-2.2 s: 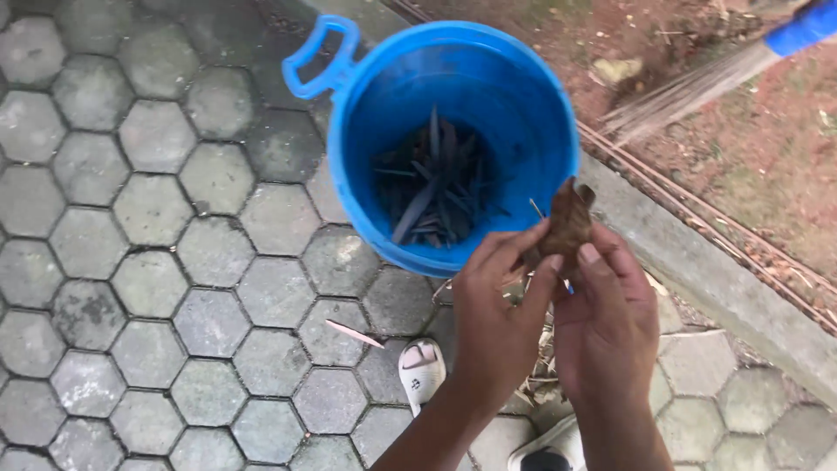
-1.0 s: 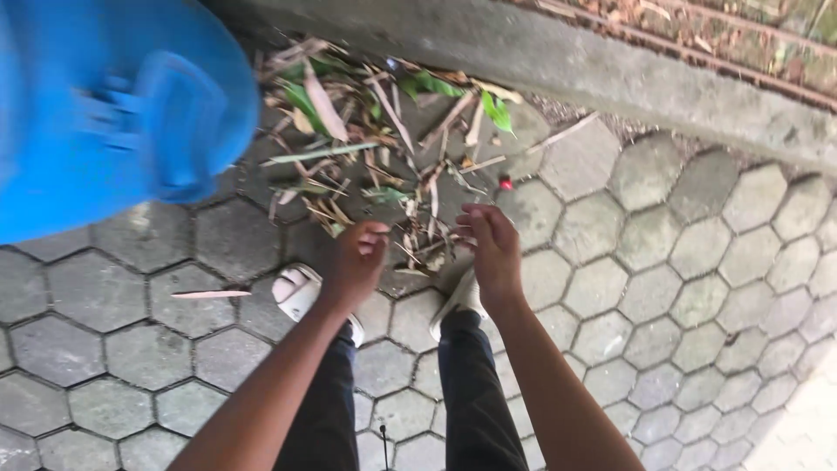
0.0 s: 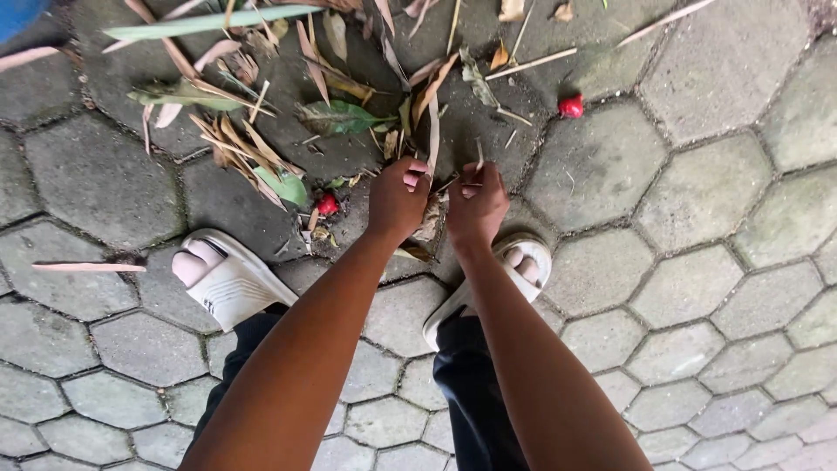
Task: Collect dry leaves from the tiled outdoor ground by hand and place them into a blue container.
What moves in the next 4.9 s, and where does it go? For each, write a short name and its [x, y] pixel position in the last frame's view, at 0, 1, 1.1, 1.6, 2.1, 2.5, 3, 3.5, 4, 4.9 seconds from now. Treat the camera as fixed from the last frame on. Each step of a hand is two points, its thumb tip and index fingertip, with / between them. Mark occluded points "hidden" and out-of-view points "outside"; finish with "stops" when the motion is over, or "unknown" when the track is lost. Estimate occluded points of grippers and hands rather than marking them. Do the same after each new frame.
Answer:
bunch of narrow dry leaves: [430, 144] [427, 132] [426, 128] [413, 153] [413, 173] [499, 293] hidden hidden hidden hidden
left hand: [426, 178]/[425, 170] [414, 146]/[406, 132] [410, 146]/[406, 132] [409, 145]/[405, 129] [412, 155]/[418, 139] [453, 217]/[463, 186] unknown
right hand: [459, 179]/[469, 169] [450, 146]/[457, 147] [437, 128]/[453, 137] [421, 138]/[436, 142] [413, 156]/[421, 170] [483, 220]/[480, 230] unknown

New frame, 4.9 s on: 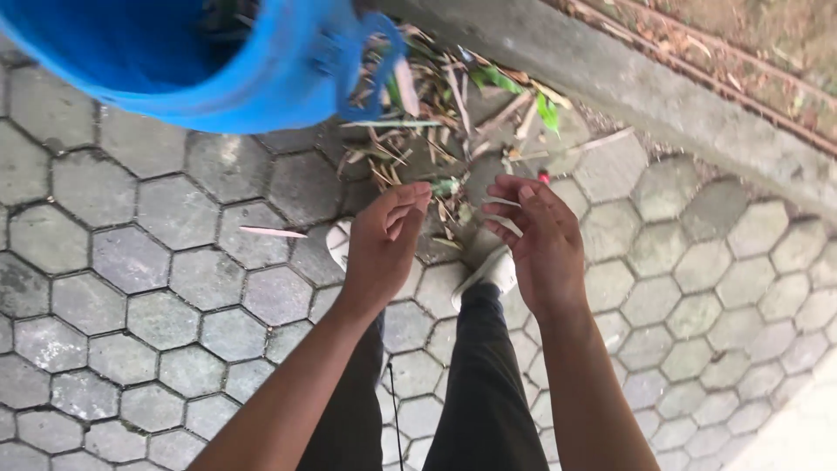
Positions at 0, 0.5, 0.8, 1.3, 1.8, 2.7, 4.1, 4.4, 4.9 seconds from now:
slender pinkish dry leaf: [273, 232] [273, 232] [273, 232] [273, 232] [273, 232] [322, 214] [384, 210] [413, 229] [214, 135]
rounded green leaf with dry strips: [414, 210] [414, 210] [414, 210] [414, 210] [414, 210] [366, 209] [419, 250] [460, 264] [349, 197]
left hand: [420, 210]/[428, 190] [432, 227]/[433, 217] [380, 244]/[382, 239] [307, 281]/[307, 278] [300, 269]/[299, 268] [334, 230]/[337, 228] [393, 252]/[402, 247] [422, 287]/[433, 280] [245, 214]/[263, 212]
right hand: [530, 195]/[505, 182] [487, 209]/[471, 209] [410, 221]/[401, 222] [313, 260]/[312, 257] [304, 263]/[304, 249] [358, 230]/[365, 227] [407, 253]/[405, 244] [440, 280]/[434, 264] [280, 206]/[282, 188]

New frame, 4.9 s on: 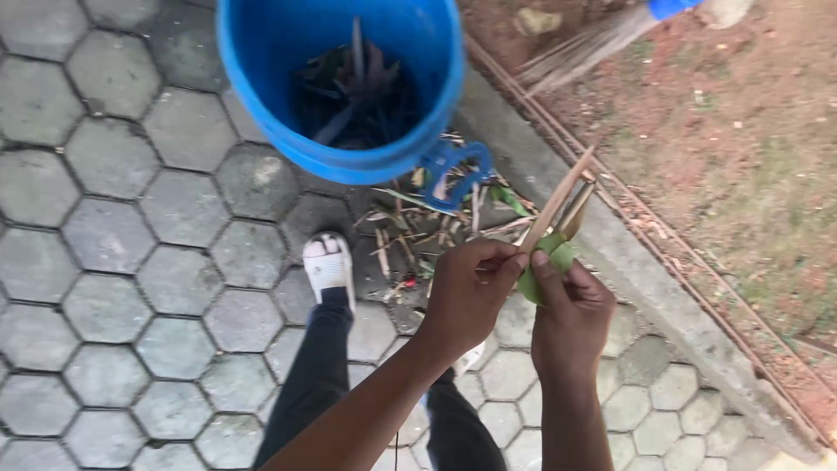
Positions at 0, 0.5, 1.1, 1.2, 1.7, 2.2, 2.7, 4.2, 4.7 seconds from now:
slender pinkish dry leaf: [555, 205] outside hidden hidden hidden hidden hidden hidden hidden
rounded green leaf with dry strips: [547, 266] [378, 93] hidden hidden hidden hidden hidden hidden hidden
broad pale dry leaf: [461, 174] [461, 174] [461, 174] [461, 174] [461, 174] [461, 174] [451, 182] [663, 145] [393, 49]
bunch of curled olive and brown leaves: hidden hidden hidden hidden hidden [497, 196] [472, 191] [657, 188] [427, 69]
left hand: [524, 260]/[525, 261] [354, 102]/[356, 82] [373, 78]/[362, 83] [399, 77]/[390, 67] [549, 250]/[564, 236] [455, 228]/[447, 213] [453, 207]/[450, 198] [614, 218]/[615, 204] [394, 103]/[398, 90]
right hand: [540, 262]/[538, 248] [401, 111]/[401, 103] [415, 70]/[415, 55] [427, 87]/[426, 67] [578, 241]/[587, 227] [494, 230]/[504, 221] [460, 203]/[464, 194] [621, 232]/[620, 215] [429, 102]/[421, 94]

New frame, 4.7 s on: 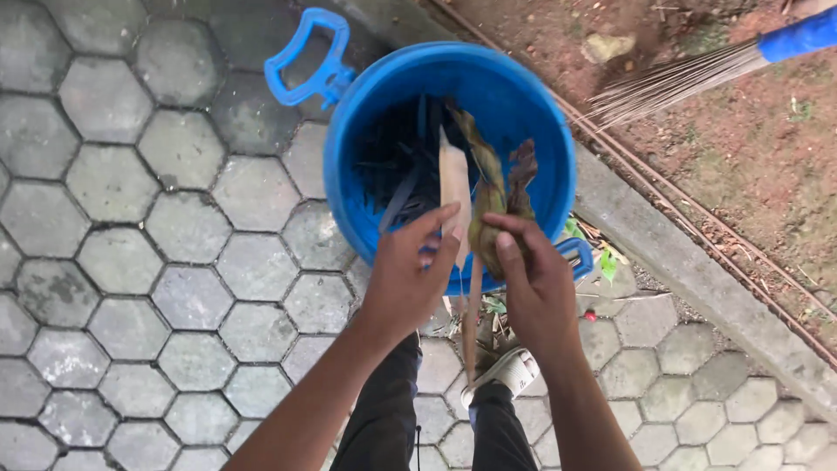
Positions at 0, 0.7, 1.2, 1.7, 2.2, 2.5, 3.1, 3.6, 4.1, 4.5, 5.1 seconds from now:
rolled tan dry leaves: [602, 270] [602, 270] [602, 270] [602, 270] [602, 270] [602, 270] [592, 275] [628, 281] [757, 332] [832, 359] [592, 337]
bright green leaf with dry scraps: [608, 267] [608, 267] [608, 267] [608, 267] [608, 267] [600, 272] [583, 279] [603, 293] [698, 347] [741, 360] [595, 309]
left hand: [457, 234]/[458, 209] [415, 211]/[402, 210] [635, 283]/[635, 265] [628, 328]/[620, 314] [571, 295]/[567, 282] [562, 294]/[560, 279] [555, 283]/[561, 263] [586, 295]/[586, 290] [684, 346]/[684, 332] [738, 372]/[732, 365] [556, 348]/[559, 299]
right hand: [502, 236]/[489, 219] [471, 210]/[471, 201] [645, 273]/[666, 251] [666, 336]/[671, 331] [596, 299]/[620, 283] [582, 275]/[616, 266] [572, 283]/[591, 283] [597, 297]/[590, 295] [701, 360]/[688, 347] [735, 380]/[722, 363] [593, 350]/[596, 301]

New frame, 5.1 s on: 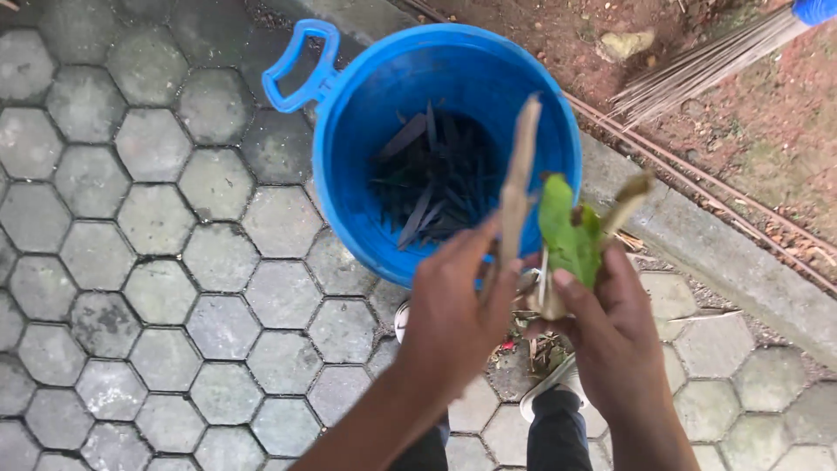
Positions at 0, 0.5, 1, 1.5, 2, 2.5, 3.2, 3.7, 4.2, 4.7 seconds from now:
long pale green leaf blade: [539, 236] [539, 236] [539, 236] [539, 236] [539, 236] [527, 223] [758, 237] outside [290, 165] hidden
reddish brown dry leaf: [576, 241] [576, 241] [576, 241] [576, 241] [576, 241] [541, 248] [728, 270] [785, 295] [333, 243] hidden
left hand: [515, 262]/[513, 207] [360, 197]/[351, 171] [542, 238]/[545, 202] [540, 298]/[539, 289] [502, 263]/[488, 247] [505, 265]/[503, 261] [619, 291]/[617, 284] [617, 271]/[615, 271] [351, 227]/[371, 222] [382, 240]/[376, 254]
right hand: [568, 271]/[568, 221] [393, 203]/[399, 188] [556, 222]/[570, 197] [601, 302]/[600, 292] [512, 269]/[525, 245] [509, 263]/[515, 258] [624, 294]/[634, 282] [616, 280]/[632, 257] [395, 245]/[407, 222] [402, 230]/[402, 220]

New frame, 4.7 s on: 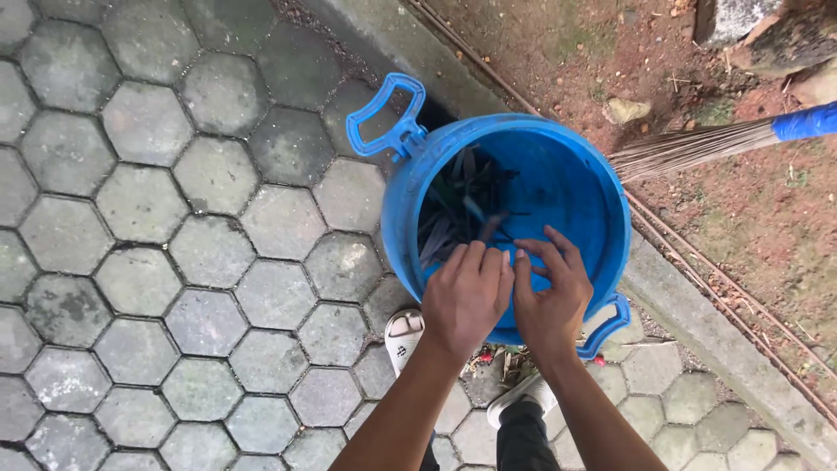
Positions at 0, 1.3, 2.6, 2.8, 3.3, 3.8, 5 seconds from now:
clump of withered leaves and twigs: hidden [760, 410] [547, 320] [557, 323] [597, 349] [632, 391] [486, 240]
left hand: [508, 258]/[494, 271] [739, 468]/[743, 446] [534, 321]/[541, 312] [546, 328]/[546, 319] [599, 356]/[597, 358] [635, 408]/[634, 398] [441, 229]/[429, 234]
right hand: [522, 250]/[524, 239] [777, 467]/[793, 453] [555, 347]/[562, 341] [565, 342]/[565, 339] [602, 358]/[605, 353] [640, 403]/[636, 390] [485, 240]/[496, 230]

